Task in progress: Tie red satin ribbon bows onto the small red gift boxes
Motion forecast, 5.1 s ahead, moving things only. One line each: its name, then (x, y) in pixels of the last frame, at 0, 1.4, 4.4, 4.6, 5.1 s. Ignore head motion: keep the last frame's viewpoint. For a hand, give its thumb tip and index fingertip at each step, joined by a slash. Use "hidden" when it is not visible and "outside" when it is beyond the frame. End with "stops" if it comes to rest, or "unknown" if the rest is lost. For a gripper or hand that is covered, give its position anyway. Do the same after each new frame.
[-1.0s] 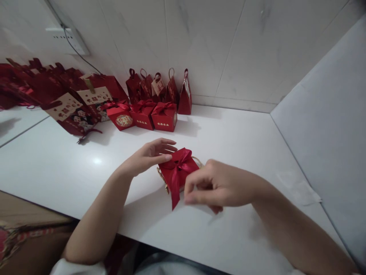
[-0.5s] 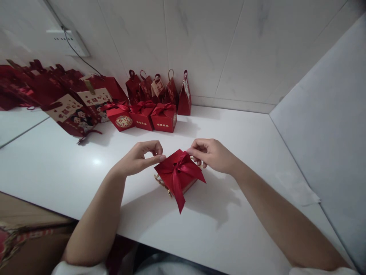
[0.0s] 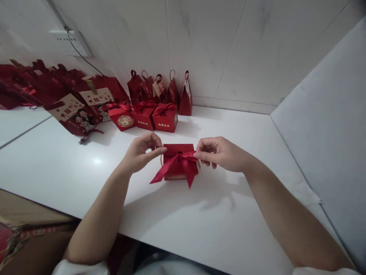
small red gift box with satin bow and gold cord handles: (179, 162) (180, 166) (199, 149) (197, 139) (195, 135)
left hand: (166, 150)/(161, 148) (181, 159)/(180, 160) (190, 159)/(187, 132) (188, 148)/(188, 138) (180, 137)/(185, 149)
right hand: (193, 154)/(200, 159) (189, 153)/(196, 158) (203, 162)/(214, 131) (211, 151)/(213, 132) (211, 151)/(212, 134)

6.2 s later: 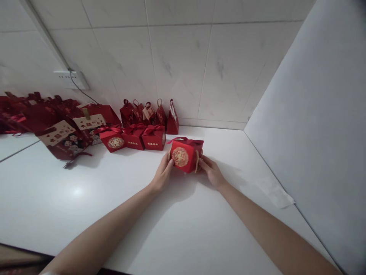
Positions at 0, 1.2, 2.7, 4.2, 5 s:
small red gift box with satin bow and gold cord handles: (186, 155) (178, 156) (183, 150) (179, 144) (183, 144)
left hand: (173, 160)/(172, 147) (169, 156)/(170, 146) (174, 150)/(176, 141) (166, 143)/(171, 137) (173, 145)/(176, 141)
right hand: (198, 160)/(194, 158) (189, 161)/(189, 148) (189, 155)/(193, 144) (190, 152)/(189, 144) (192, 153)/(193, 145)

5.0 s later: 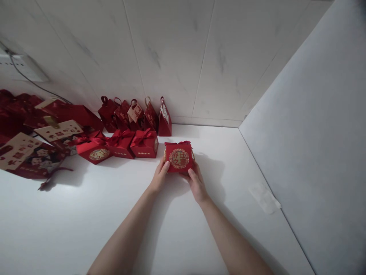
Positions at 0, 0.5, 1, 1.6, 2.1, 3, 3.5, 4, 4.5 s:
small red gift box with satin bow and gold cord handles: (178, 157) (177, 158) (175, 161) (185, 158) (187, 157) (191, 155) (182, 156) (182, 160) (175, 159)
left hand: (169, 161)/(171, 151) (167, 160)/(170, 151) (155, 161)/(170, 170) (175, 167)/(177, 161) (172, 164)/(177, 167) (173, 164)/(177, 158) (166, 161)/(176, 162) (167, 160)/(171, 151) (159, 160)/(173, 156)
right hand: (189, 169)/(190, 157) (188, 169)/(190, 156) (183, 177)/(193, 156) (192, 168)/(198, 157) (196, 167)/(199, 156) (199, 165)/(188, 162) (195, 169)/(197, 155) (190, 172)/(198, 159) (181, 179)/(190, 158)

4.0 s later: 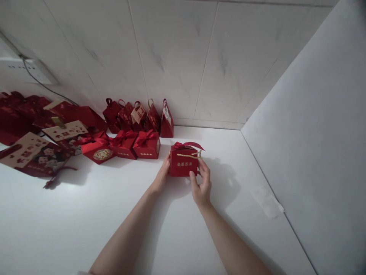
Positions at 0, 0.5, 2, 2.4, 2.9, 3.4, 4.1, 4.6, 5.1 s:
small red gift box with satin bow and gold cord handles: (184, 160) (178, 160) (179, 161) (181, 165) (183, 168) (180, 167) (187, 168) stops
left hand: (169, 161)/(173, 152) (161, 161)/(175, 157) (166, 160)/(174, 158) (167, 161)/(174, 163) (162, 166)/(170, 160) (159, 159)/(162, 165) (173, 164)/(174, 159) (172, 164)/(170, 164) (157, 157)/(156, 161)
right hand: (192, 173)/(200, 160) (184, 179)/(192, 159) (186, 178)/(193, 160) (186, 182)/(202, 161) (194, 175)/(203, 159) (195, 174)/(193, 158) (200, 165)/(202, 158) unknown

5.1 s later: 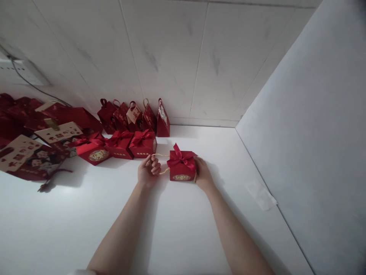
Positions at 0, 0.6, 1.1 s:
small red gift box with satin bow and gold cord handles: (182, 166) (179, 165) (177, 174)
left hand: (153, 156)/(153, 161) (139, 157)/(137, 164) (162, 174)/(164, 163)

